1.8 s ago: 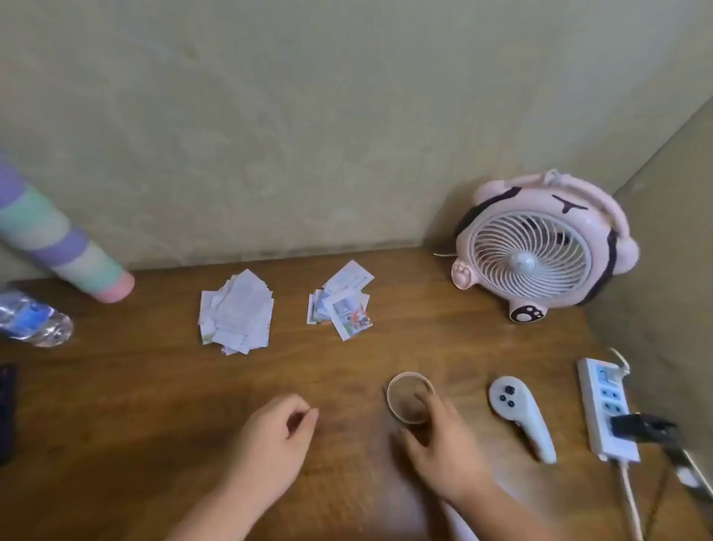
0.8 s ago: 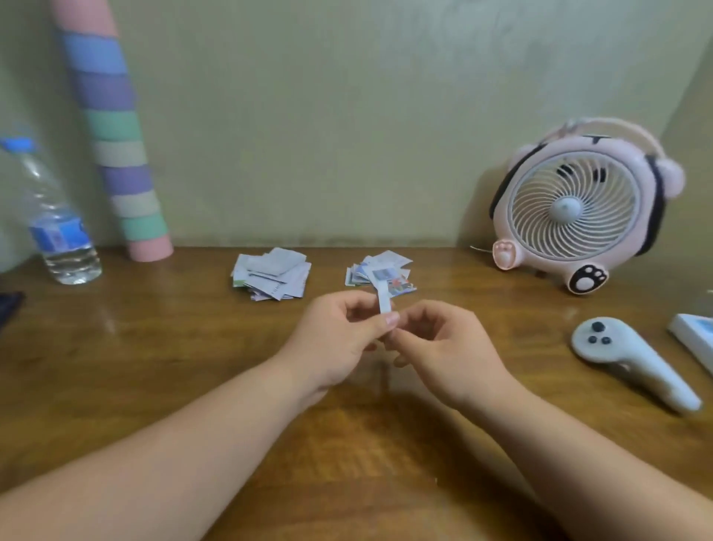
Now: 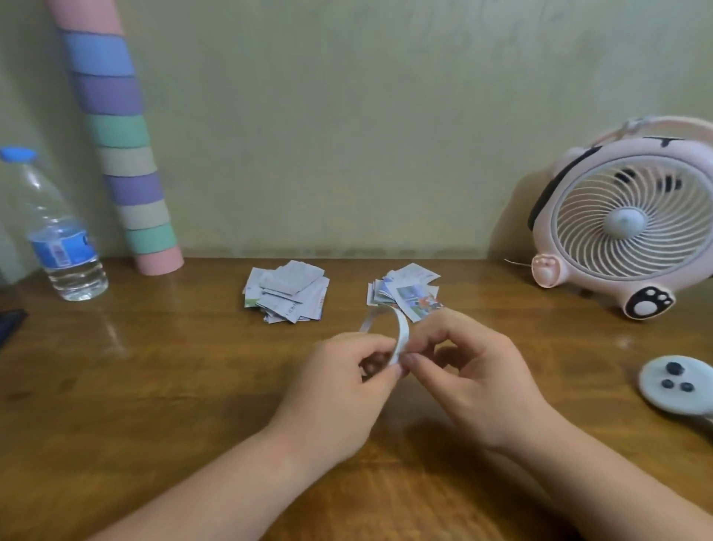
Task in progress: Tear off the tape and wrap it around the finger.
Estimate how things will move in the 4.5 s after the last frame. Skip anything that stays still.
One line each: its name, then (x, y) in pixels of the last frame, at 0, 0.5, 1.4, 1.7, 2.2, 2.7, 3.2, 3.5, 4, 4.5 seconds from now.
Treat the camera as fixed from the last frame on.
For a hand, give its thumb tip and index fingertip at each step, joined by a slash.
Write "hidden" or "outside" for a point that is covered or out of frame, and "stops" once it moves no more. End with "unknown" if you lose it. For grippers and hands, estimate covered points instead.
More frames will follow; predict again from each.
white tape roll: (384, 337) (436, 360) (447, 367) (452, 391) (482, 380) (471, 391) (472, 395) (474, 386) (463, 401) (498, 342)
left hand: (402, 361)/(409, 367) (439, 327)/(446, 325) (424, 347)/(422, 327) (439, 376)/(451, 364) (442, 364)/(441, 380) (446, 368)/(454, 368) (447, 367)/(448, 378) (442, 362)/(437, 383) (429, 365)/(430, 385) (419, 336)/(425, 339)
right hand: (407, 357)/(411, 359) (432, 342)/(455, 308) (444, 344)/(438, 360) (446, 370)/(442, 371) (454, 362)/(446, 348) (454, 371)/(453, 371) (455, 370)/(456, 368) (446, 365)/(439, 343) (451, 375)/(474, 394) (474, 324)/(471, 256)

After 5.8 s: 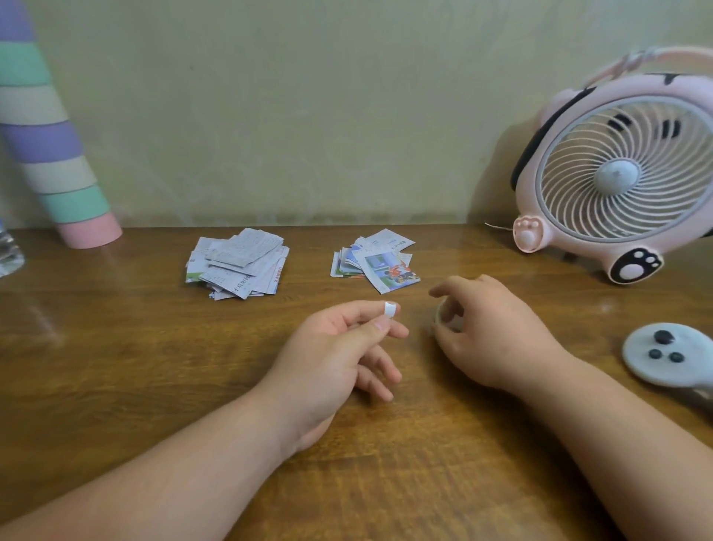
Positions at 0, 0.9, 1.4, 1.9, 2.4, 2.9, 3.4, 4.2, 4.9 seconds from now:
white tape roll: (457, 321) (457, 304) stops
small white piece of tape: (390, 309) hidden hidden hidden (410, 329) (398, 320) (388, 313) (410, 326) hidden
left hand: (386, 321)/(397, 309) (386, 355)/(416, 350) (374, 345)/(425, 308) (379, 350)/(424, 308) (397, 345)/(423, 324) (395, 325)/(409, 330) (378, 304)/(401, 319) (371, 302)/(421, 339) (376, 299)/(407, 354)
right hand: (437, 318)/(426, 289) (404, 329)/(397, 350) (414, 322)/(396, 331) (408, 331)/(396, 333) (402, 339)/(424, 357) (412, 332)/(403, 343) (395, 328)/(413, 347) (406, 332)/(412, 355) (405, 328)/(411, 361)

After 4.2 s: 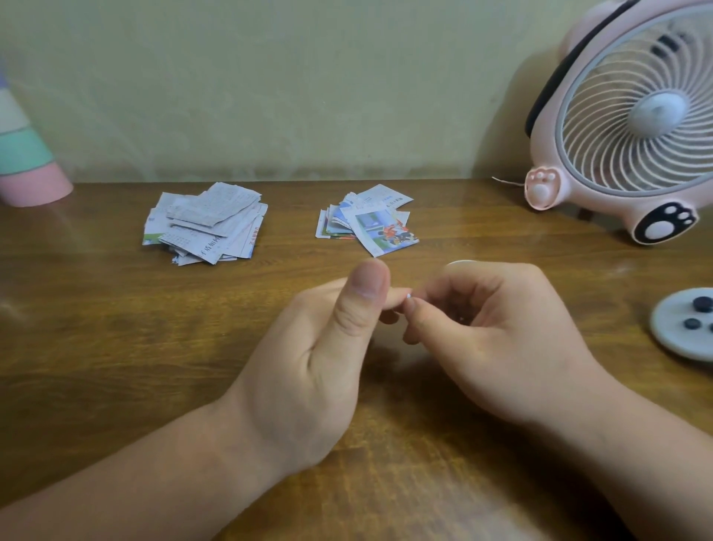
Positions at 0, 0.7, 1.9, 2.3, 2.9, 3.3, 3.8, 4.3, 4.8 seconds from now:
left hand: (357, 265)/(422, 312) (364, 260)/(404, 329) (373, 262)/(408, 330) (389, 272)/(411, 333) (422, 321)/(398, 328) (393, 298)/(432, 296) (393, 303)/(418, 291) (373, 315)/(416, 272) (390, 311)/(429, 290)
right hand: (403, 303)/(411, 330) (402, 297)/(409, 337) (401, 300)/(404, 332) (402, 300)/(414, 330) (412, 304)/(420, 329) (395, 293)/(418, 322) (406, 301)/(417, 323) (396, 292)/(411, 306) (410, 288)/(422, 306)

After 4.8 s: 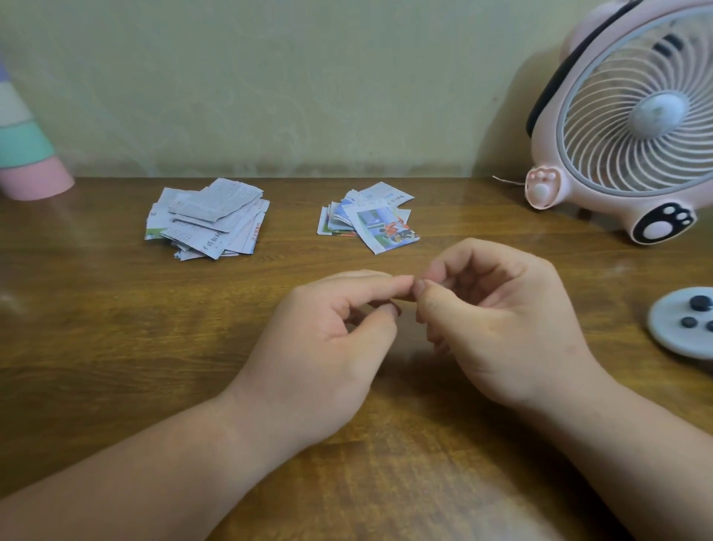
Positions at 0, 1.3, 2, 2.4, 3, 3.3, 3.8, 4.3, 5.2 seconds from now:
small white piece of tape: hidden hidden hidden hidden (422, 268) (417, 276) (410, 287) (410, 292) (404, 289)
left hand: (393, 306)/(431, 286) (371, 260)/(424, 260) (392, 272)/(435, 249) (401, 278)/(433, 249) (391, 268)/(439, 256) (393, 275)/(433, 272) (383, 278)/(419, 276) (401, 306)/(421, 289) (394, 299)/(412, 275)
right hand: (412, 284)/(424, 301) (420, 286)/(412, 287) (422, 266)/(417, 274) (421, 272)/(436, 281) (425, 276)/(418, 285) (413, 274)/(423, 300) (407, 294)/(413, 307) (406, 299)/(419, 318) (411, 290)/(412, 310)

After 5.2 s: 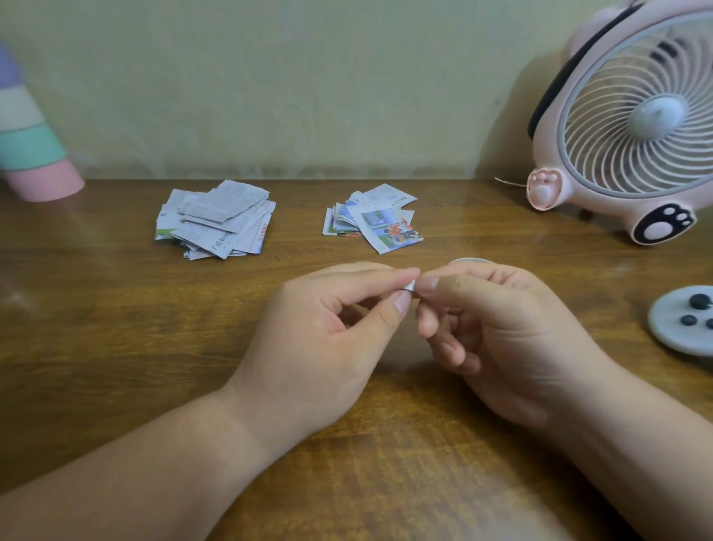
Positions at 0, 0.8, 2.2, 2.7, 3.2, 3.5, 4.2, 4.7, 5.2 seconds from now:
left hand: (400, 296)/(417, 272) (401, 296)/(419, 276) (398, 290)/(422, 283) (399, 287)/(421, 291) (404, 289)/(427, 287) (411, 293)/(436, 267) (405, 289)/(431, 260) (414, 294)/(428, 247) (411, 307)/(417, 256)
right hand: (417, 287)/(419, 306) (407, 296)/(417, 312) (414, 297)/(416, 313) (425, 291)/(416, 311) (421, 296)/(421, 313) (438, 301)/(443, 316) (422, 282)/(425, 301) (427, 291)/(435, 296) (416, 299)/(410, 305)

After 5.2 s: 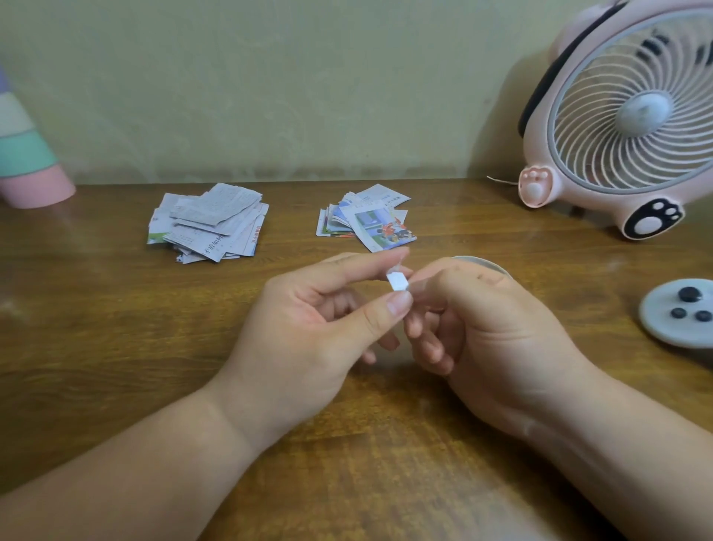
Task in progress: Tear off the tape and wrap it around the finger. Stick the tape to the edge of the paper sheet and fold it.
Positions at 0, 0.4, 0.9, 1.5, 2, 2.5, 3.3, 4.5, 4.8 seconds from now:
small white piece of tape: (398, 281) (409, 288) (421, 242) (381, 290) (381, 290) (381, 290) hidden hidden hidden
paper sheet with colorful cartoon picture: (380, 226) (380, 226) (380, 226) (380, 226) (362, 220) (408, 186) (431, 303) (494, 345) (501, 329)
left hand: (403, 305)/(408, 255) (365, 261)/(382, 278) (335, 244)/(345, 262) (281, 210)/(326, 237) (289, 206)/(338, 236) (328, 217)/(331, 222) (428, 312)/(392, 229) (434, 326)/(443, 283) (436, 310)/(451, 298)
right hand: (407, 298)/(403, 303) (420, 293)/(431, 308) (432, 237)/(436, 246) (417, 257)/(393, 268) (377, 232)/(396, 238) (405, 190)/(397, 183) (432, 263)/(417, 284) (471, 311)/(423, 327) (464, 308)/(454, 334)

